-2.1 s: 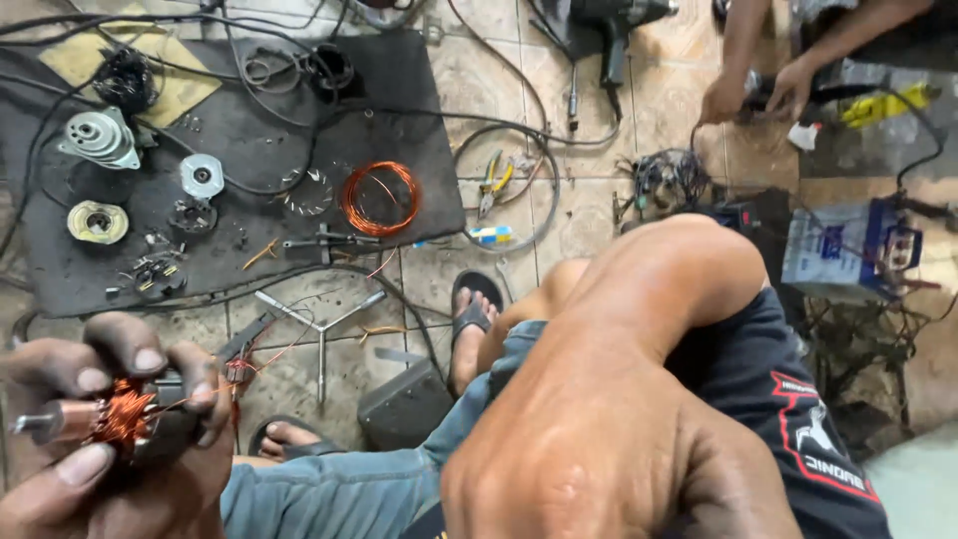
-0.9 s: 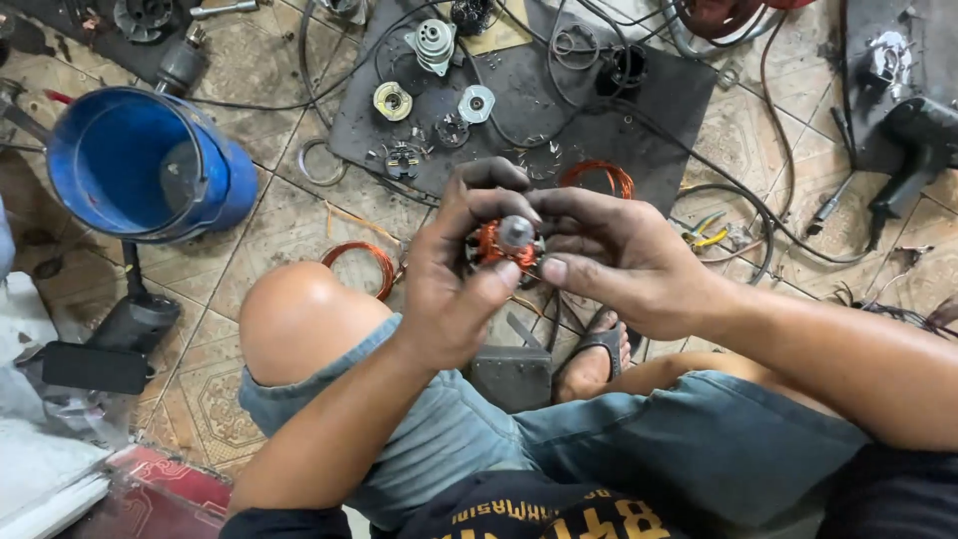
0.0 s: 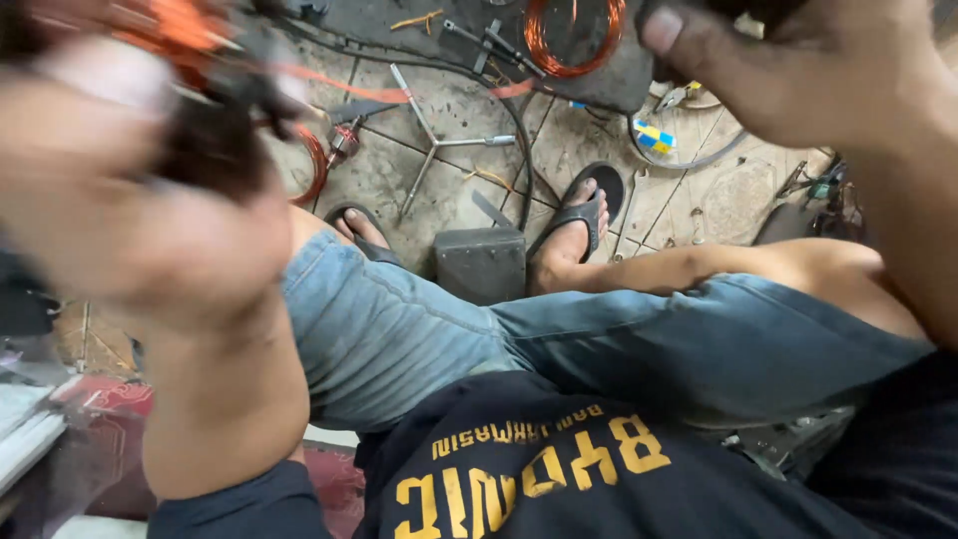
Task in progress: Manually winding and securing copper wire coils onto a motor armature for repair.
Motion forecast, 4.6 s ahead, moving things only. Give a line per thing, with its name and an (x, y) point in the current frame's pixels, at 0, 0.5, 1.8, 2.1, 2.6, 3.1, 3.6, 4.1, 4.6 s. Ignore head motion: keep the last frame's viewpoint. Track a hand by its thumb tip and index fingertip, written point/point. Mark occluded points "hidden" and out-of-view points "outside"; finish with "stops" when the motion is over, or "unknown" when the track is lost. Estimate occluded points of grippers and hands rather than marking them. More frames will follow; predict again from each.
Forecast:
motor armature with copper windings: (187, 52) (280, 33) (345, 95) (367, 100) (373, 124) (405, 144) (410, 155) (416, 165) (344, 179)
small flat metal blade: (491, 208) (485, 205) (470, 164) (468, 151) (460, 126) hidden hidden hidden (468, 188)
left hand: (129, 87)/(132, 86) (306, 57)/outside (365, 141)/(362, 38) (388, 142)/(384, 38) (396, 163)/(404, 77) (431, 191)/(438, 97) (436, 200)/(444, 108) (444, 198)/(447, 120) (381, 222)/(381, 138)
right hand: (676, 24)/outside (497, 218)/(511, 214) (539, 188)/(520, 148) (533, 163)/(505, 127) (517, 137)/(486, 98) (499, 154)/(464, 112) (506, 171)/(474, 121) (507, 184)/(485, 156) (480, 258)/(536, 247)

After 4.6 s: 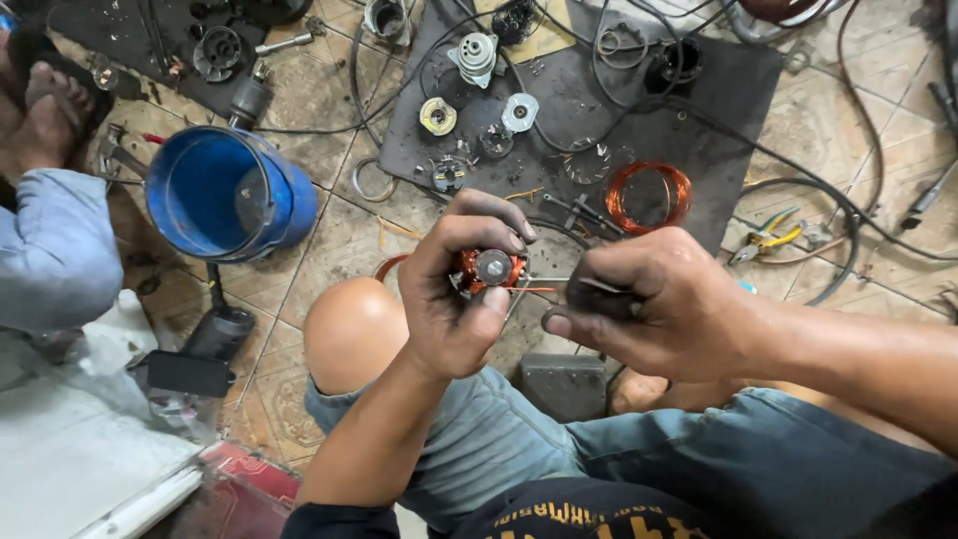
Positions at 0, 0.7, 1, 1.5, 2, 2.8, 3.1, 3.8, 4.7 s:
motor armature with copper windings: (488, 269) (466, 234) (417, 188) (448, 203) (501, 224) (515, 245) (522, 248) (453, 218) (460, 212)
small flat metal blade: (557, 286) (543, 326) (540, 336) (536, 348) (541, 342) (541, 342) (541, 342) hidden hidden
left hand: (502, 297)/(513, 249) (478, 259)/(490, 215) (441, 201)/(434, 166) (469, 219)/(473, 187) (516, 242)/(523, 199) (516, 270)/(533, 218) (528, 270)/(537, 223) (471, 235)/(459, 184) (474, 232)/(465, 186)
right hand: (561, 333)/(601, 330) (598, 236)/(578, 179) (604, 326)/(608, 306) (544, 360)/(538, 345) (570, 223)/(570, 169) (585, 239)/(580, 220) (581, 298)/(574, 280) (681, 201)/(699, 162) (561, 337)/(557, 325)

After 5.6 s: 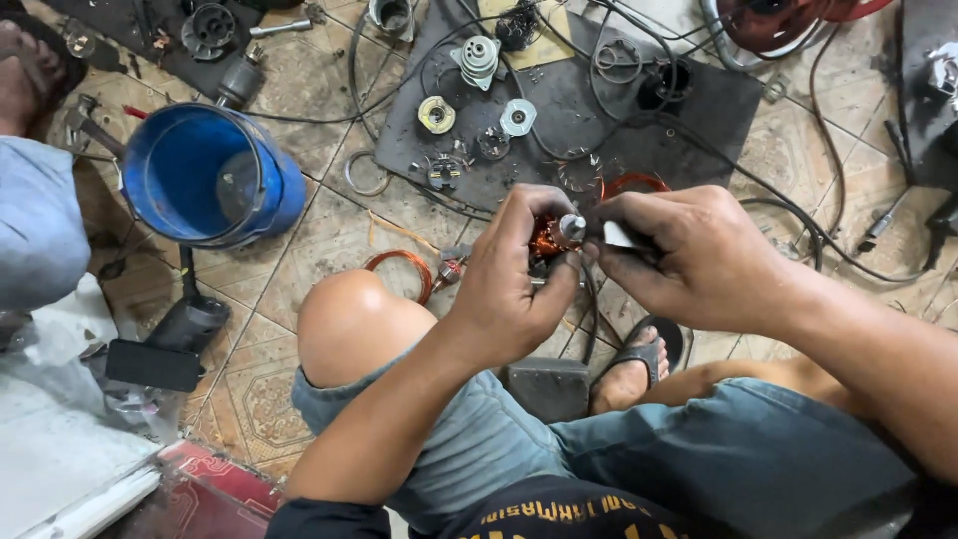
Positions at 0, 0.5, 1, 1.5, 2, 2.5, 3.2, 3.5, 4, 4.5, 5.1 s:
motor armature with copper windings: (555, 238) (560, 252) (561, 255) (566, 261) (526, 226) (524, 226) (530, 235) (537, 239) (540, 240) (540, 242) (562, 266)
small flat metal blade: (618, 235) (610, 251) (640, 288) (632, 307) (647, 193) (611, 194) (587, 216) (581, 222) (581, 230) (588, 233) (596, 246)
left hand: (566, 264)/(570, 214) (576, 282)/(576, 235) (572, 282)/(587, 248) (570, 282)/(584, 265) (538, 240)/(535, 201) (538, 239)/(529, 199) (550, 247)/(536, 202) (558, 252)/(540, 207) (564, 255)/(544, 209) (555, 257)/(547, 211) (564, 268)/(572, 232)
right hand: (608, 263)/(599, 237) (619, 280)/(628, 279) (632, 285)/(611, 268) (644, 293)/(636, 278) (648, 231)/(631, 214) (617, 232)/(622, 181) (606, 242)/(615, 231) (591, 253)/(615, 254) (591, 258)/(602, 244) (606, 264)/(654, 255) (618, 271)/(656, 267)

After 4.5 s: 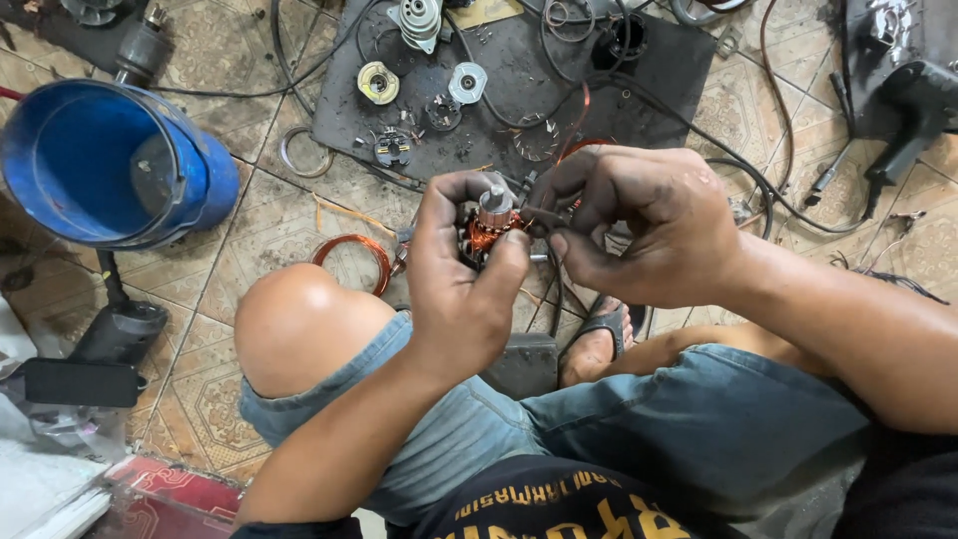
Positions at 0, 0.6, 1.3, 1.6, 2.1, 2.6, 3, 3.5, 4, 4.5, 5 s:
motor armature with copper windings: (491, 228) (519, 251) (517, 252) (508, 244) (500, 243) (518, 254) (525, 258) (537, 284) (539, 289) (539, 287) (533, 283)
small flat metal blade: (543, 219) (555, 233) (561, 244) (549, 243) (580, 235) (559, 255) hidden hidden hidden hidden hidden
left hand: (510, 243)/(497, 192) (521, 255)/(527, 211) (521, 256)/(526, 211) (521, 260)/(515, 213) (509, 264)/(504, 213) (537, 278)/(539, 232) (535, 288)/(547, 243) (541, 316)/(565, 274) (546, 325)/(568, 282) (544, 323)/(565, 280) (540, 318)/(562, 270)
right hand: (566, 246)/(618, 237) (580, 253)/(621, 248) (578, 264)/(617, 254) (563, 264)/(618, 256) (585, 258)/(628, 240) (571, 261)/(562, 245) (567, 294)/(588, 267) (587, 330)/(602, 300) (599, 334)/(605, 305) (600, 324)/(600, 303) (600, 319)/(596, 297)

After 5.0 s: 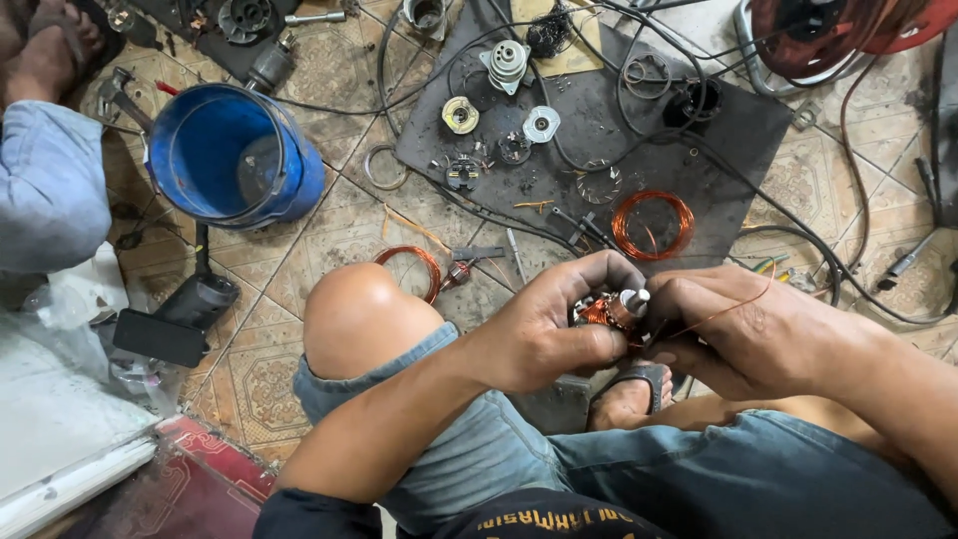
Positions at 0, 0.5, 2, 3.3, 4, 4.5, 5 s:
motor armature with copper windings: (609, 310) (603, 301) (579, 276) (560, 271) (569, 276) (576, 284) (579, 299)
left hand: (612, 343)/(639, 303) (606, 331)/(629, 297) (597, 297)/(588, 245) (575, 294)/(571, 243) (590, 295)/(583, 245) (600, 300)/(584, 253) (596, 301)/(584, 259)
right hand: (663, 358)/(663, 336) (648, 350)/(658, 322) (620, 295)/(615, 302) (631, 292)/(658, 267) (622, 310)/(663, 301) (621, 311)/(664, 307) (633, 307)/(634, 289)

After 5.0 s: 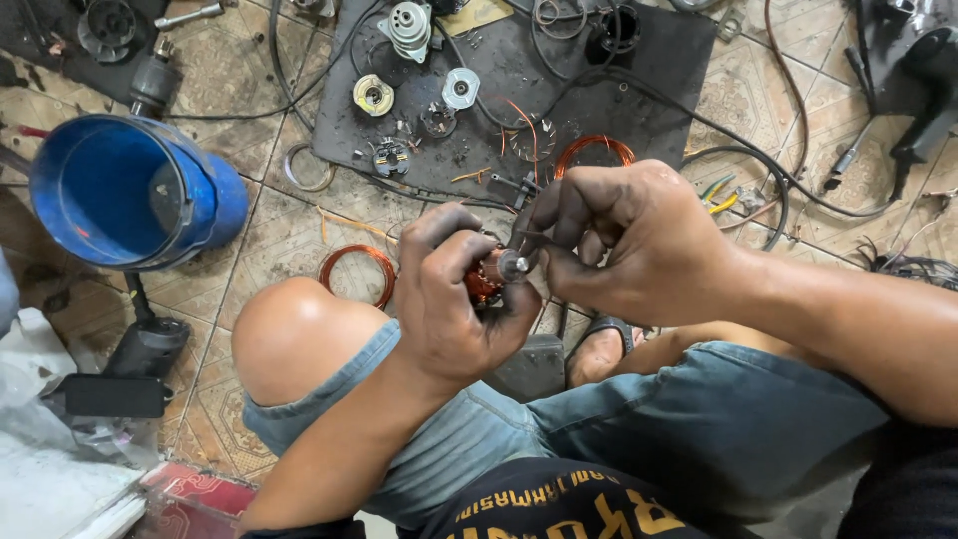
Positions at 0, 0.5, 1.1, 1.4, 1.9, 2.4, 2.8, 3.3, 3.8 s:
motor armature with copper windings: (494, 274) (465, 244) (508, 298) (514, 303) (524, 312) (524, 308) (478, 300) (503, 313) (503, 325)
small flat metal blade: (540, 244) (537, 265) (531, 295) (535, 306) (546, 308) (553, 301) hidden hidden hidden
left hand: (518, 270)/(485, 232) (471, 262)/(467, 213) (505, 287)/(515, 264) (508, 290)/(531, 264) (519, 295)/(567, 267) (518, 293)/(552, 275) (515, 302)/(483, 260) (533, 302)/(501, 272) (539, 339)/(512, 288)
right hand: (556, 269)/(552, 251) (568, 243)/(590, 221) (554, 310)/(572, 295) (550, 358)/(567, 307) (556, 377)/(604, 316) (561, 374)/(596, 308) (577, 287)/(552, 281) (556, 325)/(548, 303) (567, 333)/(581, 324)

